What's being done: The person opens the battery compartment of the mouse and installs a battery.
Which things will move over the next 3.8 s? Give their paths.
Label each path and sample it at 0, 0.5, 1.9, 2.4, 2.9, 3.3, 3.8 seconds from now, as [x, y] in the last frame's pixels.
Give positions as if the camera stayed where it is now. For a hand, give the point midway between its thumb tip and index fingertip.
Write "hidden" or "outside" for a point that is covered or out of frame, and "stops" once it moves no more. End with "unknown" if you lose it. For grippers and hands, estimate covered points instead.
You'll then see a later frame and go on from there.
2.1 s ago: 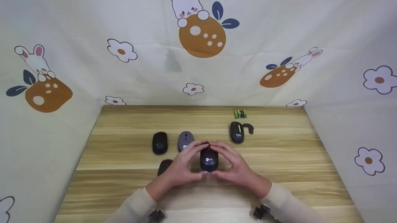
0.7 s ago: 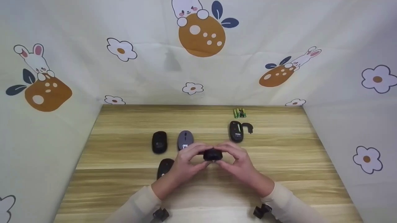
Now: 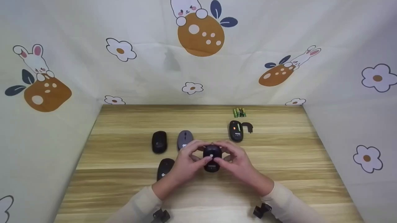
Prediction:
black battery cover: [212, 149] [212, 149] [222, 140] [233, 138] [242, 137] [249, 133] [257, 127]
right hand: [212, 153] [211, 154] [221, 145] [234, 140] [241, 139] [248, 135] [256, 129]

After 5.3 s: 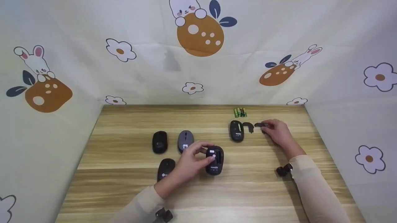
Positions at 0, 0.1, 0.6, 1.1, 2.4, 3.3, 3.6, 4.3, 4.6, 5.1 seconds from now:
green and yellow battery: [245, 112] [245, 112] [245, 112] [245, 112] [245, 111] [252, 111] [253, 110] [245, 117] [240, 122] [232, 132]
right hand: [260, 127] [259, 127] [260, 127] [257, 122] [240, 113] [248, 113] [249, 112] [241, 119] [237, 124] [229, 135]

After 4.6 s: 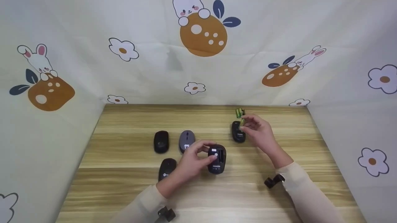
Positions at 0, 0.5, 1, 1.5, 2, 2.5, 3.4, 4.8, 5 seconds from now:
green and yellow battery: [242, 123] [234, 133] [226, 143] [222, 149] [221, 154] [221, 155] [222, 155] [221, 153] [221, 150]
right hand: [239, 125] [231, 135] [224, 144] [218, 149] [217, 153] [217, 154] [217, 151] [216, 156] [217, 158]

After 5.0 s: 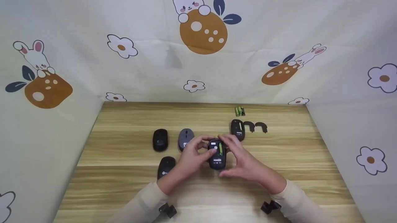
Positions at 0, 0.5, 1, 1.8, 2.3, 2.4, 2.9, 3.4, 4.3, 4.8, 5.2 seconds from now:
black wireless mouse: [217, 154] [218, 153] [221, 150] [221, 142] [222, 136] [222, 135] [223, 132] stops
green and yellow battery: [220, 149] [222, 148] [224, 145] [224, 137] [225, 132] [225, 131] [226, 128] stops
left hand: [213, 147] [214, 145] [217, 151] [218, 145] [218, 138] [219, 137] [221, 134] stops
right hand: [217, 156] [216, 155] [219, 151] [220, 144] [221, 138] [222, 137] [222, 134] stops

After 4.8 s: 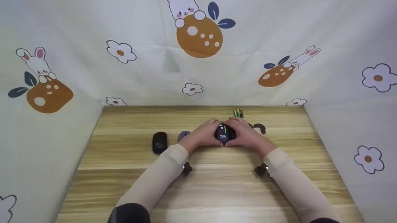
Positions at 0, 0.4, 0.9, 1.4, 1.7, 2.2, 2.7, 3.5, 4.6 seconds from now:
grey wireless mouse: [184, 136] [184, 136] [184, 136] [184, 136] [184, 136] [184, 136] [181, 143] [186, 144] [202, 149]
left hand: [221, 136] [221, 136] [217, 134] [203, 135] [191, 140] [182, 143] [182, 145] [187, 146] [203, 152]
right hand: [221, 136] [222, 136] [223, 134] [213, 138] [202, 143] [190, 144] [185, 145] [187, 147] [205, 152]

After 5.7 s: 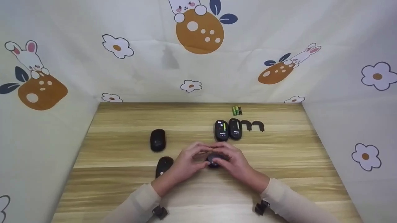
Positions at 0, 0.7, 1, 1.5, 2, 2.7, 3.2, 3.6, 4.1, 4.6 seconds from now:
grey wireless mouse: [213, 159] [222, 164] [221, 165] [221, 163] [218, 152] [216, 148] [215, 148] [215, 150] [214, 152] [213, 154]
left hand: [209, 159] [217, 168] [216, 166] [216, 163] [213, 154] [209, 151] [209, 149] stops
right hand: [208, 158] [220, 167] [218, 168] [218, 165] [217, 154] [216, 148] [215, 149] [215, 146] [213, 147] [212, 148]

